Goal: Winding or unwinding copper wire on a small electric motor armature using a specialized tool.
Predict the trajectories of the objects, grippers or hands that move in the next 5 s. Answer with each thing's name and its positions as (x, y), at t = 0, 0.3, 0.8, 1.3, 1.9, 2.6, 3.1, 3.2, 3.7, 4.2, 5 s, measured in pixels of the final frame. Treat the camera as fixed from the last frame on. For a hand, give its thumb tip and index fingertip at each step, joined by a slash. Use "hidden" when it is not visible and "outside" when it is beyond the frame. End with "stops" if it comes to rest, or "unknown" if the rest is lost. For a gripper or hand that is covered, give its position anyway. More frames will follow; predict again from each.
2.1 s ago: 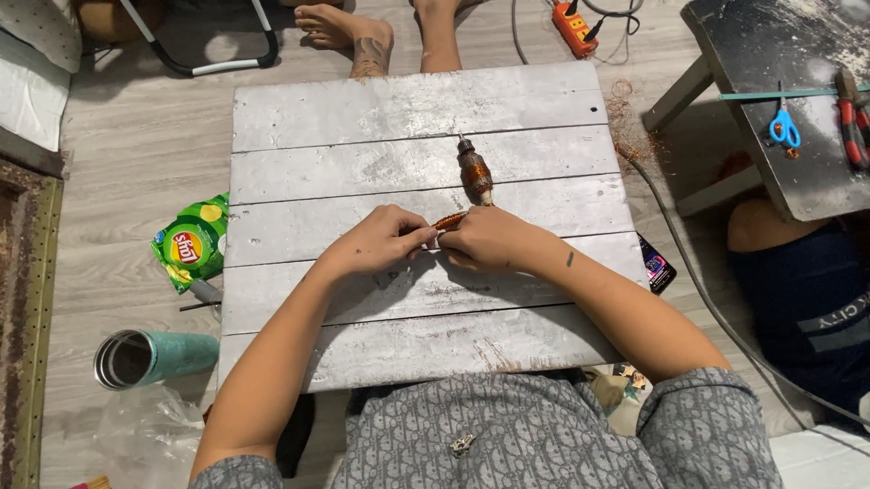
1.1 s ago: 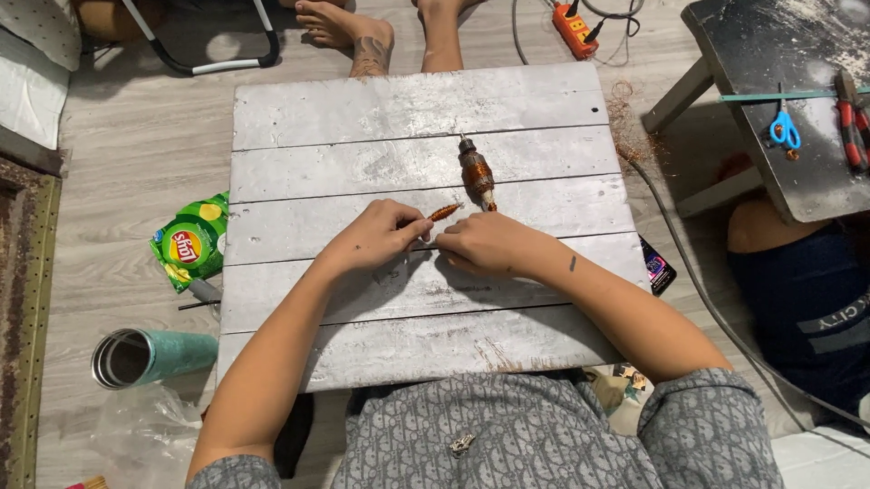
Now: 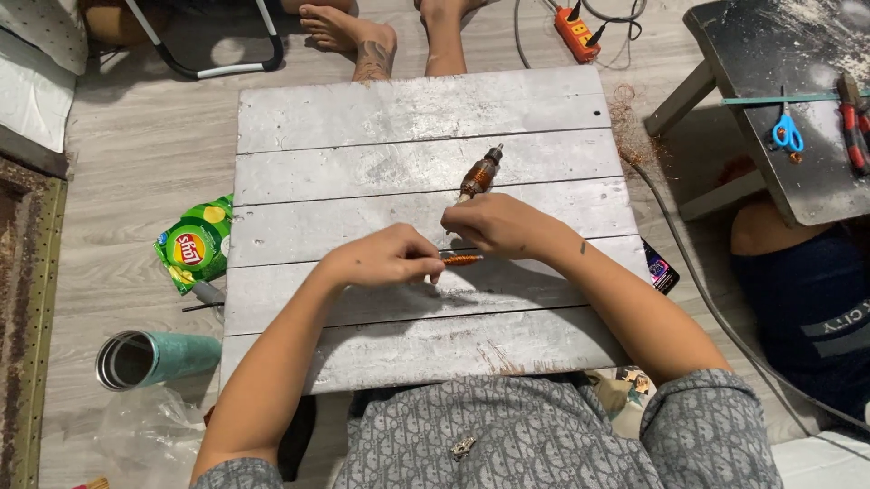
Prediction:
thin rod wound with copper wire: (459, 259) (437, 211) (460, 256) (434, 197) (456, 256) (448, 204) (440, 214) (433, 205) (445, 202) (443, 200) (439, 197)
left hand: (439, 263)/(428, 286) (417, 225)/(417, 243) (435, 262)/(430, 285) (417, 208)/(420, 230) (442, 262)/(435, 281) (431, 216)/(434, 241) (427, 228)/(426, 243) (419, 218)/(421, 236) (434, 212)/(422, 246) (435, 243)/(425, 263) (424, 210)/(425, 239)
right hand: (460, 221)/(444, 225) (455, 243)/(436, 240) (458, 239)/(447, 239) (452, 225)/(437, 229) (455, 224)/(451, 230) (450, 221)/(443, 220) (448, 235)/(441, 231) (454, 229)/(445, 225) (454, 233)/(450, 234) (450, 233)/(453, 235) (448, 226)/(446, 223)

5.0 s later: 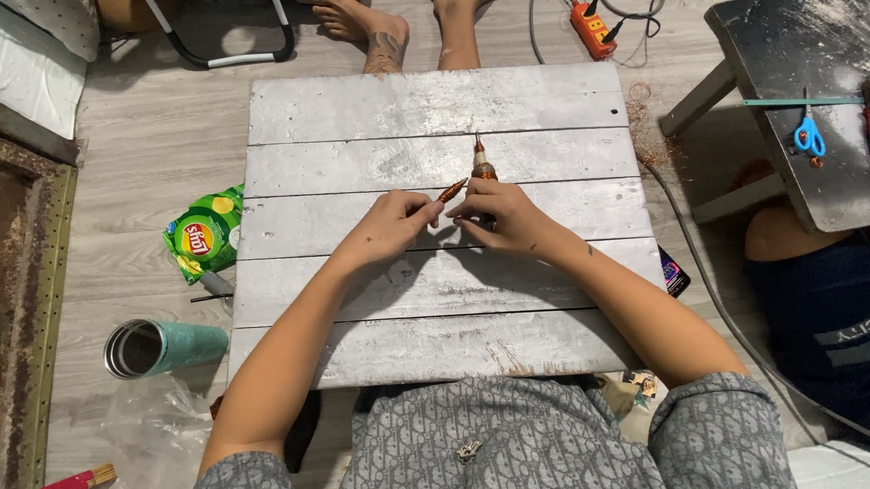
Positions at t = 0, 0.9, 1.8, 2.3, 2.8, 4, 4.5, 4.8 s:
motor armature with copper windings: (484, 177) (484, 177) (492, 173) (495, 170) (486, 190) (496, 176) (497, 187) (506, 173)
thin rod wound with copper wire: (450, 193) (466, 248) (452, 239) (446, 171) (438, 166) (433, 173) (323, 101) (324, 105)
left hand: (434, 205)/(434, 235) (446, 250)/(431, 272) (440, 246)/(429, 262) (431, 185)/(428, 213) (431, 179)/(424, 210) (431, 184)/(423, 204) (318, 116)/(333, 161) (317, 120)/(331, 158)
right hand: (459, 222)/(456, 219) (465, 216)/(461, 220) (469, 215)/(463, 217) (465, 215)/(460, 216) (504, 209)/(471, 166) (492, 194)/(485, 158) (502, 196)/(486, 173) (505, 191)/(486, 159)

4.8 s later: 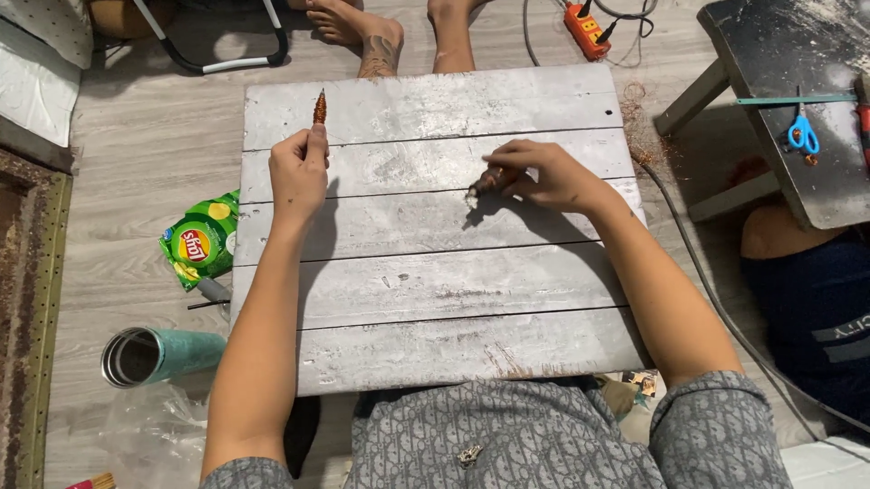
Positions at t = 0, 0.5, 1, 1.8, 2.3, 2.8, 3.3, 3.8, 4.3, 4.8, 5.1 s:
motor armature with copper windings: (502, 177) (531, 129) (533, 146) (541, 149) stops
thin rod wound with copper wire: (319, 110) (319, 106) (309, 104) (454, 210) (478, 252) (440, 201) (473, 256) (423, 184) (463, 268) (430, 174) (471, 253)
left hand: (313, 125)/(328, 162) (314, 121)/(328, 162) (301, 119)/(317, 160) (443, 216)/(427, 229) (469, 252)/(452, 262) (426, 212)/(419, 227) (453, 260)/(449, 274) (412, 200)/(410, 220) (452, 272)/(440, 286) (422, 192)/(422, 220) (459, 261)/(452, 282)
right hand: (502, 194)/(482, 162) (526, 144)/(534, 110) (538, 163)/(538, 129) (458, 225)/(453, 230) (471, 218)/(465, 224) (462, 227)/(457, 230) (471, 201)/(469, 209) (454, 229)/(436, 223) (468, 214)/(452, 219) (477, 217)/(457, 216) (485, 207)/(462, 206)

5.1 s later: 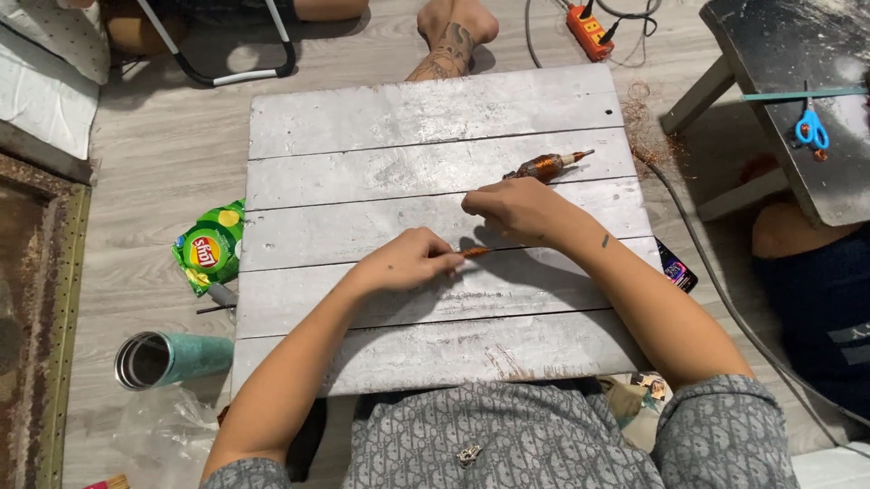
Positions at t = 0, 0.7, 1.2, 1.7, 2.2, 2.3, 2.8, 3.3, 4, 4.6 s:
motor armature with copper windings: (542, 168) (542, 168) (542, 168) (542, 168) (542, 168) (542, 168) (496, 195) (484, 187) (483, 184) (494, 150)
thin rod wound with copper wire: (473, 253) (471, 259) (450, 194) (452, 229) (443, 191) (440, 187) (445, 188) (441, 190) (431, 178) (349, 129)
left hand: (461, 261)/(454, 282) (455, 267)/(448, 282) (435, 209)/(439, 227) (442, 237)/(429, 249) (440, 204)/(425, 226) (441, 205)/(424, 225) (446, 198)/(418, 236) (442, 198)/(414, 236) (433, 187)/(410, 225) (348, 141)/(350, 190)
right hand: (487, 207)/(463, 207) (471, 226)/(452, 229) (466, 221)/(462, 228) (464, 220)/(459, 216) (460, 215)/(453, 209) (470, 207)/(457, 203) (497, 212)/(486, 177) (492, 200)/(481, 161) (497, 186)/(480, 162) (491, 172)/(505, 109)

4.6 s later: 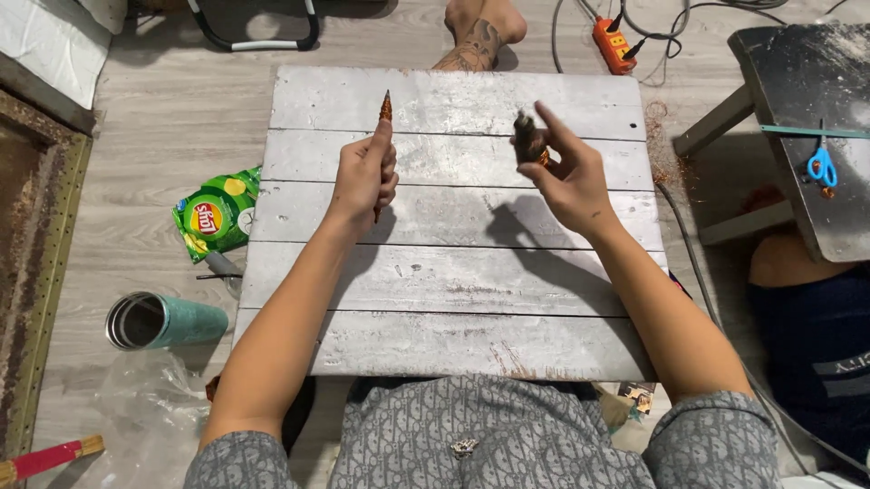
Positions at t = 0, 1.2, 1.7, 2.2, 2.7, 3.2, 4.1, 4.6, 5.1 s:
motor armature with copper windings: (533, 144) (539, 168) (558, 143) (553, 155) (567, 159) stops
thin rod wound with copper wire: (386, 109) (343, 84) (334, 81) (428, 141) (467, 189) (486, 243) (474, 227) (477, 192) (495, 245)
left hand: (383, 120)/(379, 170) (346, 95)/(351, 152) (336, 95)/(350, 154) (432, 149)/(402, 189) (467, 196)/(429, 225) (459, 246)/(450, 268) (452, 234)/(458, 253) (452, 203)/(453, 226) (475, 248)/(458, 268)
right hand: (519, 168)/(541, 107) (549, 183)/(528, 141) (545, 158)/(561, 135) (525, 175)/(543, 114) (479, 215)/(489, 245) (486, 221)/(485, 227) (498, 213)/(493, 227) (488, 226)/(474, 220) (492, 217)/(489, 225)

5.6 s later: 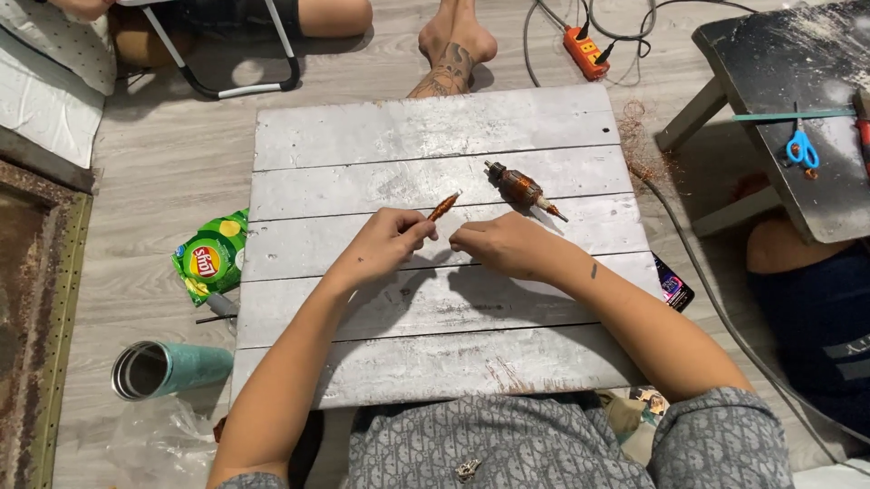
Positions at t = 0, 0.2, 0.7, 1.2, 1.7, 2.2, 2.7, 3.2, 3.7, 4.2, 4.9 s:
thin rod wound with copper wire: (443, 206) (458, 221) (446, 209) (442, 211) (450, 220) (457, 229) (449, 230) (467, 281) (459, 237) (455, 229) (451, 250)
left hand: (430, 224)/(434, 246) (441, 234)/(445, 254) (428, 229)/(434, 242) (423, 230)/(429, 245) (440, 254)/(438, 271) (435, 242)/(441, 257) (430, 246)/(430, 261) (445, 284)/(441, 303) (436, 244)/(443, 264) (438, 243)/(436, 260) (443, 257)/(438, 276)
right hand: (464, 243)/(459, 242) (464, 240)/(454, 242) (470, 243)/(463, 246) (472, 247)/(458, 248) (465, 243)/(459, 249) (470, 247)/(456, 255) (467, 245)/(455, 252) (478, 238)/(466, 245) (471, 260)/(458, 261) (474, 255)/(455, 258) (465, 258)/(456, 257)

